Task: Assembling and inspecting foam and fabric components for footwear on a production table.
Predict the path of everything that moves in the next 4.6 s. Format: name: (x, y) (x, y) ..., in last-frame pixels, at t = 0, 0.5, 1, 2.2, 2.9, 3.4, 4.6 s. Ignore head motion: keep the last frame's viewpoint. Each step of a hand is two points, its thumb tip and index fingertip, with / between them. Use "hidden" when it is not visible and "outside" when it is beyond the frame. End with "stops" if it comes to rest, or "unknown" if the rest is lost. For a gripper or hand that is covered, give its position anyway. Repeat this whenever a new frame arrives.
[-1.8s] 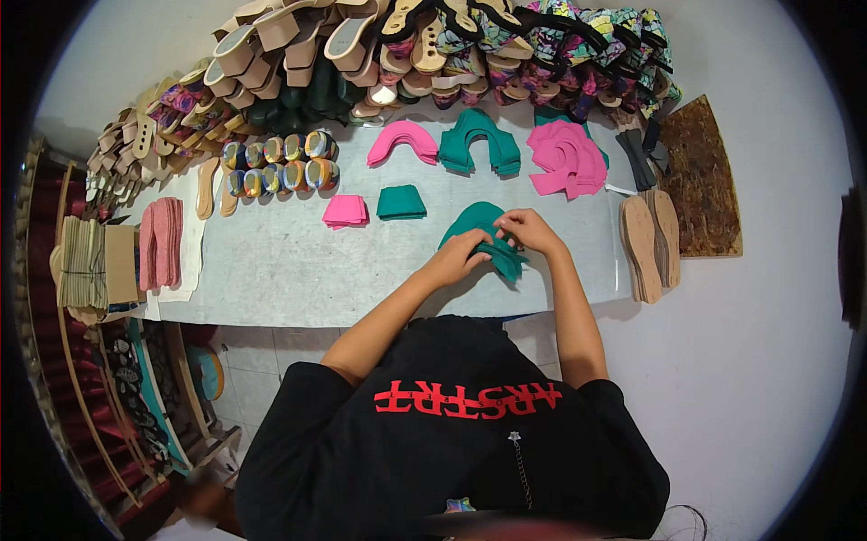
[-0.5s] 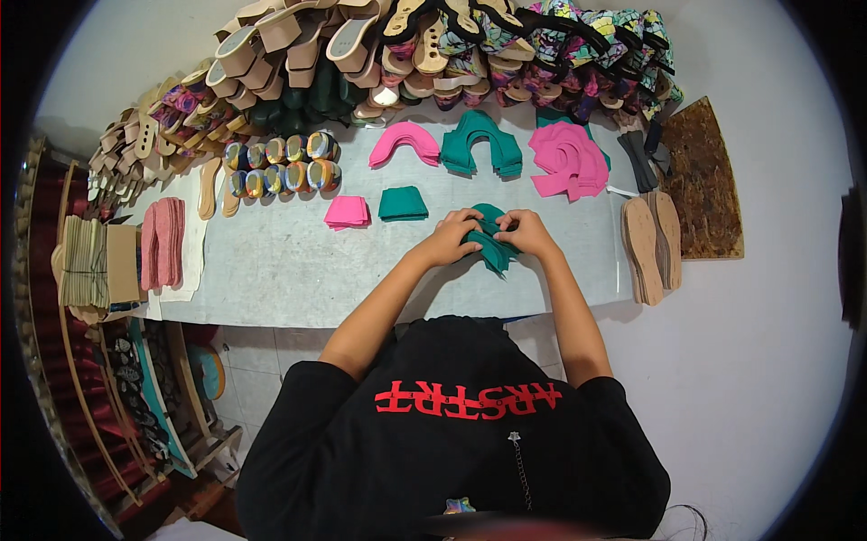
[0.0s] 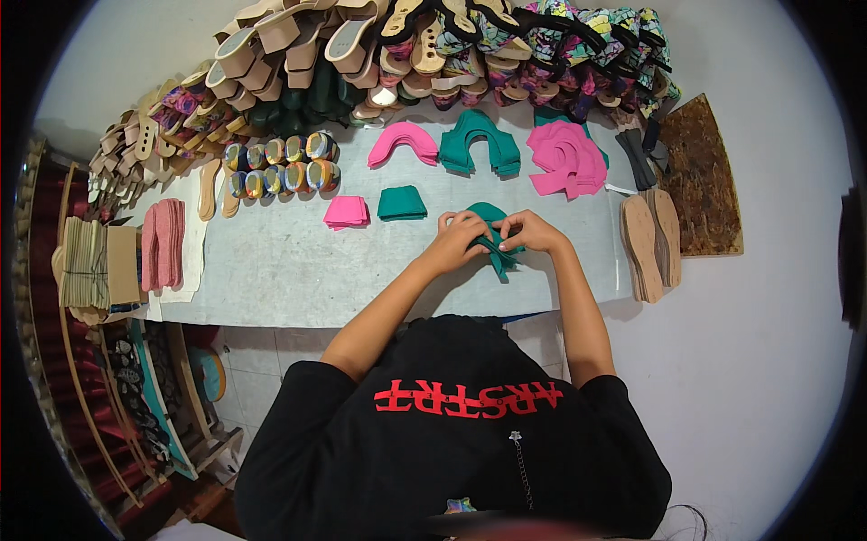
stack of teal curved fabric pieces: (490, 230) (487, 235) (482, 233) (483, 237) (481, 239) (482, 241) (490, 254)
left hand: (484, 255)/(486, 242) (483, 256)/(481, 241) (476, 256)/(472, 244) (484, 270)/(490, 257) (475, 257)/(466, 253) (472, 258)/(469, 253) (477, 273)/(485, 262)
right hand: (503, 252)/(507, 243) (502, 242)/(497, 235) (496, 226)/(504, 215) (500, 252)/(497, 248) (499, 231)/(504, 223) (497, 245)/(504, 240) (483, 238)/(481, 240)

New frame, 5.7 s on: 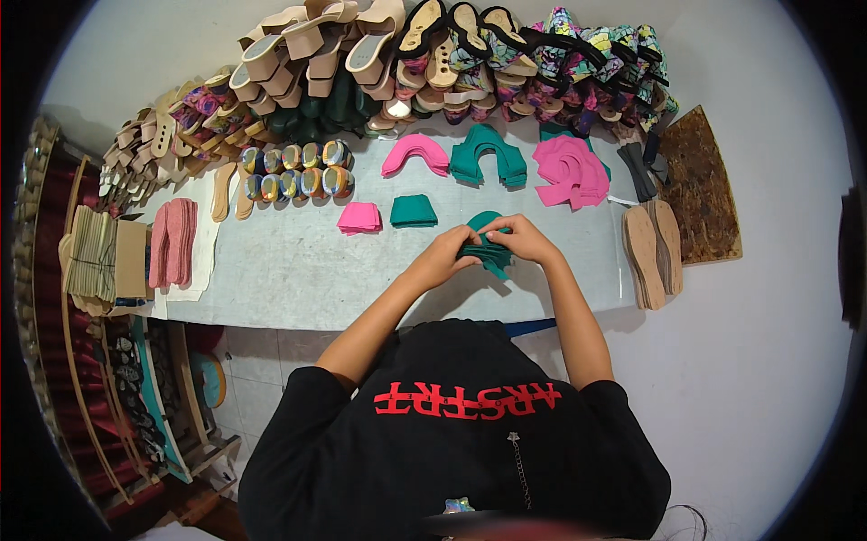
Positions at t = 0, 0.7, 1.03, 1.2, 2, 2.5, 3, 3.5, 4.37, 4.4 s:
stack of teal curved fabric pieces: (488, 248) (473, 249) (474, 248) (471, 240) (471, 251) (495, 221) (496, 220) (489, 194) (500, 175) (500, 169)
left hand: (480, 265)/(477, 243) (471, 261)/(468, 230) (463, 266)/(468, 266) (464, 258)/(469, 260) (472, 263)/(470, 273) (489, 232)/(482, 220) (485, 238)/(470, 224) (482, 217)/(475, 213) (481, 200)/(474, 194) (481, 193)/(473, 186)
right hand: (488, 238)/(481, 234) (483, 257)/(476, 237) (480, 253)/(485, 233) (486, 254)/(497, 238) (475, 278)/(477, 242) (498, 242)/(510, 232) (503, 245)/(520, 241) (504, 214)/(511, 212) (522, 195)/(525, 193) (522, 189)/(525, 188)

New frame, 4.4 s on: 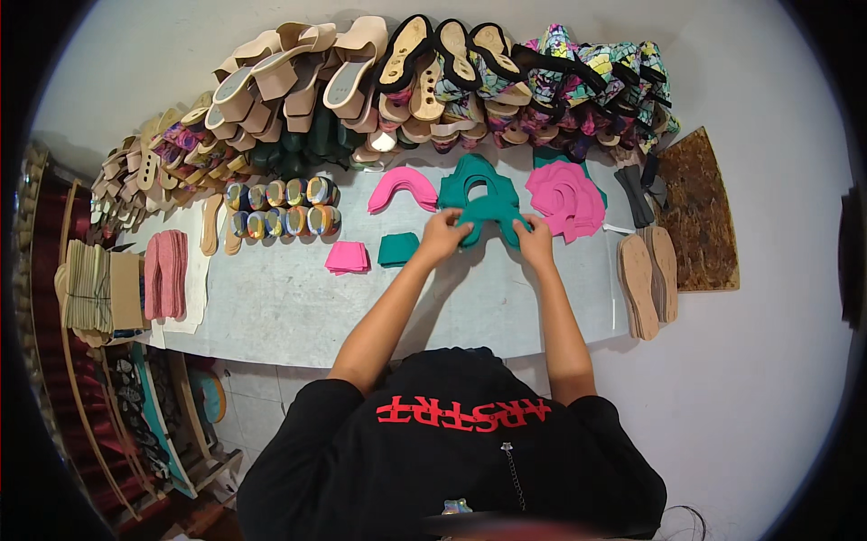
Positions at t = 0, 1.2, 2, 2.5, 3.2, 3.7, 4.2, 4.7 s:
stack of teal curved fabric pieces: (489, 212) (491, 252) stops
pile of pink fabric cutouts: (566, 197) (553, 200) (559, 224) (561, 198) stops
pink U-shaped fabric piece: hidden hidden hidden hidden (574, 223) (530, 214) (484, 238) (476, 243)
left hand: (470, 228)/(463, 219) (463, 267)/(465, 257) (531, 262)/(534, 229) (529, 240)/(528, 233) (536, 249)/(538, 238) (523, 231)/(519, 214) (457, 257)/(458, 246) (463, 259)/(464, 253)
right hand: (513, 222)/(517, 219) (564, 204)/(590, 186) (571, 241)/(574, 229) (588, 201)/(603, 187) (568, 233)/(583, 218) (545, 222)/(546, 202) (508, 240)/(511, 224) (503, 254)/(506, 238)

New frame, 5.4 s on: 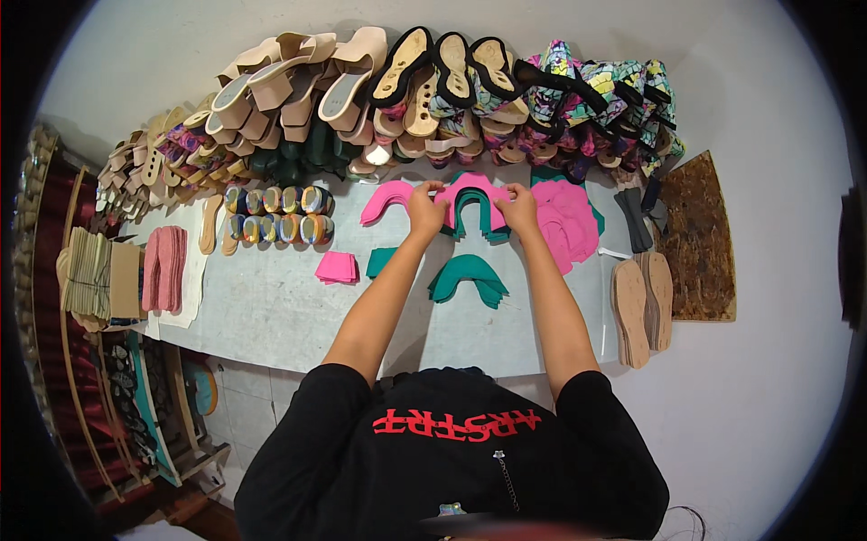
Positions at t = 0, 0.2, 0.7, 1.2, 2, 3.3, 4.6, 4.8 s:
stack of teal curved fabric pieces: (467, 269) (467, 269) (469, 266) (403, 187) (396, 190) stops
stack of pink trapezoid pieces: (337, 268) (337, 268) (337, 268) (337, 268) (348, 268) (394, 257) (396, 249) (396, 249)
left hand: (447, 201)/(440, 185) (446, 233)/(437, 220) (455, 278)/(444, 263) (400, 205)/(396, 202) (348, 255)/(338, 247) (391, 262)/(373, 260) (518, 261)/(515, 253) (529, 245)/(530, 238)
right hand: (497, 200)/(507, 189) (501, 223)/(513, 216) (484, 275)/(497, 268) (425, 194)/(436, 185) (386, 226)/(391, 212) (407, 260)/(430, 254) (563, 230)/(574, 217) (561, 234)/(570, 223)

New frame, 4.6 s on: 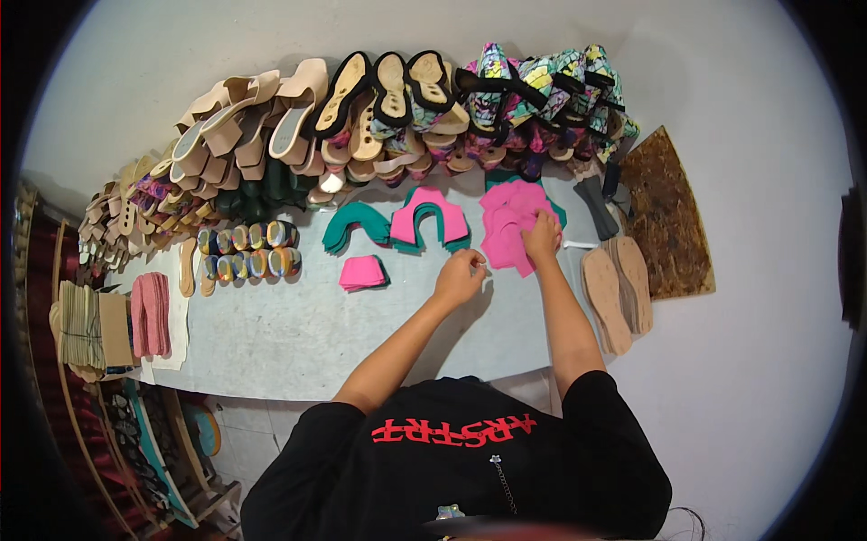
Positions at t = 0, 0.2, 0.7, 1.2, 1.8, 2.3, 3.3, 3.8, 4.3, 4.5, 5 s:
pink U-shaped fabric piece: (519, 239) (516, 238) (517, 208) (506, 241) (461, 250) (418, 259) (439, 296) (443, 294) (453, 253) (447, 239) (420, 191)
pink U-shaped fabric piece: hidden hidden (515, 234) (496, 255) (510, 231) (528, 201) (511, 195) stops
left hand: (481, 266)/(478, 260) (492, 250)/(492, 242) (523, 225)/(519, 233) (497, 241)/(500, 249) (452, 244)/(457, 247) (402, 240)/(423, 241) (444, 297)/(443, 291) (435, 303)/(438, 296) (429, 284)/(429, 270) (416, 262)/(411, 254) (399, 221)/(390, 207)
right hand: (526, 229)/(536, 214) (525, 234)/(533, 221) (530, 240)/(536, 240) (509, 257)/(514, 248) (558, 236)/(557, 237) (539, 233)/(545, 233) (449, 309)/(449, 273) (459, 302)/(458, 289) (474, 253)/(475, 244) (472, 247)/(473, 239) (449, 206)/(455, 196)

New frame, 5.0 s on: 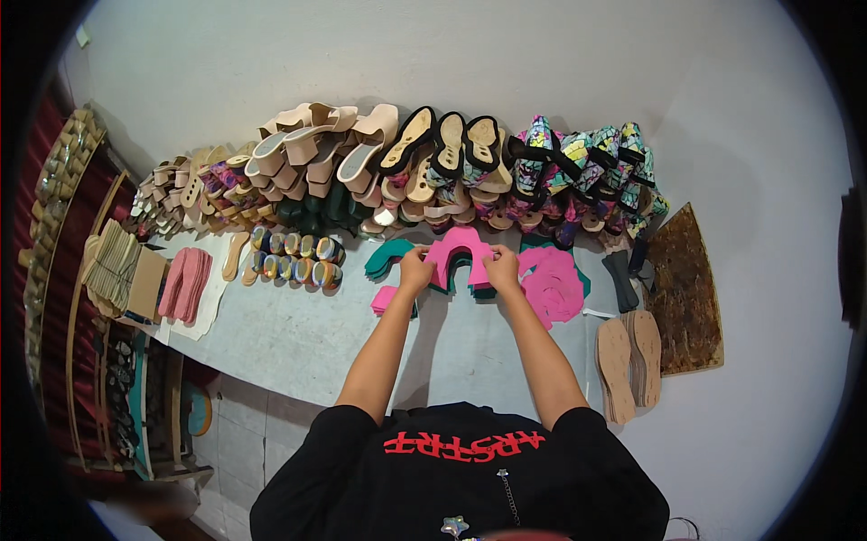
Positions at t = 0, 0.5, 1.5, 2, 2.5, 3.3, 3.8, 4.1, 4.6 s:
pink U-shaped fabric piece: hidden hidden hidden (557, 294) (550, 297) (539, 299) (545, 294) (549, 293) (551, 299)
left hand: (437, 264)/(432, 251) (449, 272)/(441, 255) (461, 266)/(458, 246) (484, 274)/(476, 244) (531, 301)/(531, 286) (542, 304)/(539, 302) (543, 296)/(536, 295) (549, 286)/(543, 280) (553, 287)/(550, 283)
right hand: (485, 260)/(492, 252) (486, 276)/(502, 267) (475, 286)/(503, 261) (525, 293)/(543, 275) (540, 305)/(548, 302) (560, 288)/(570, 277) (561, 291)/(569, 283) (559, 294)/(561, 290) (572, 291)/(564, 298)

